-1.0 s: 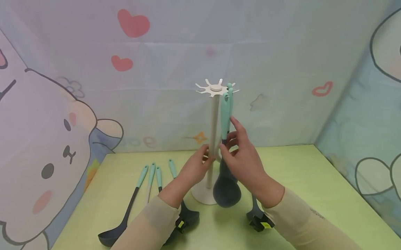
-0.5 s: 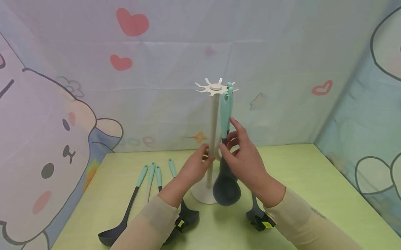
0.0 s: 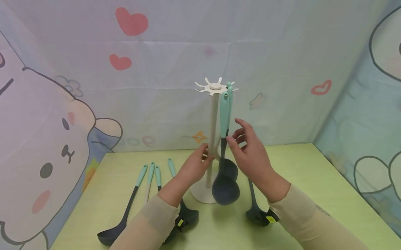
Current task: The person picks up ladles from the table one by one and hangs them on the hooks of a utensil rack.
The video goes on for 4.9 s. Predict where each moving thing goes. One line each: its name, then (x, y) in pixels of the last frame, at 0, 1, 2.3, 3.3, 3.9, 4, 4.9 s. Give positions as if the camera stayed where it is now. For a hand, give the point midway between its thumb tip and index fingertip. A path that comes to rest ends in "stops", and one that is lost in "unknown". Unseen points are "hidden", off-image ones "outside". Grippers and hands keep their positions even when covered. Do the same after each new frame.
large dark ladle with mint handle: (253, 192) (253, 192) (251, 190) (251, 190) (251, 185) (251, 184) (252, 174)
right hand: (234, 128) (249, 141) (249, 164) (250, 165) (249, 158) (249, 157) (252, 142)

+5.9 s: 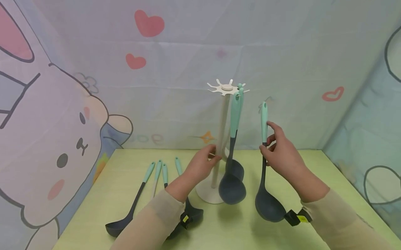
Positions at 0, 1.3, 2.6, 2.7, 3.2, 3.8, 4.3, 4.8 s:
large dark ladle with mint handle: (264, 162) (257, 158) (242, 161) (242, 161) (238, 160) (235, 157) (232, 155) (228, 152)
right hand: (265, 133) (257, 130) (240, 134) (240, 134) (237, 133) (236, 131) (234, 131) (232, 131)

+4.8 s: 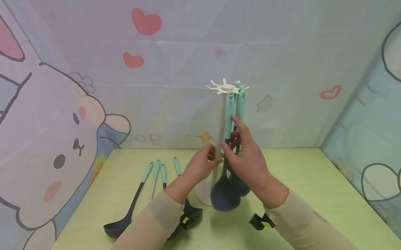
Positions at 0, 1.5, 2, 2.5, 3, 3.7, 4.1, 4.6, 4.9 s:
small dark ladle with mint handle: (183, 189) (183, 189) (183, 189) (183, 189) (183, 189) (184, 190) (185, 190) (185, 179) (182, 166)
left hand: (224, 154) (224, 152) (206, 144) (195, 144) (192, 154) (190, 167) (189, 166) (190, 157) (189, 147)
right hand: (230, 130) (250, 145) (267, 154) (270, 163) (269, 169) unknown

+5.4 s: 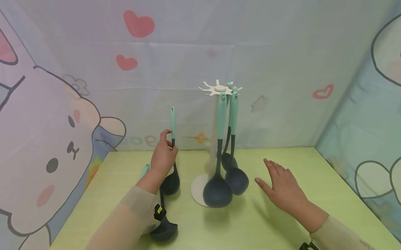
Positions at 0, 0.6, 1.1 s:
small dark ladle with mint handle: (174, 152) (177, 147) (181, 146)
left hand: (181, 137) (184, 135) (189, 135)
right hand: (261, 166) (260, 140) (254, 98)

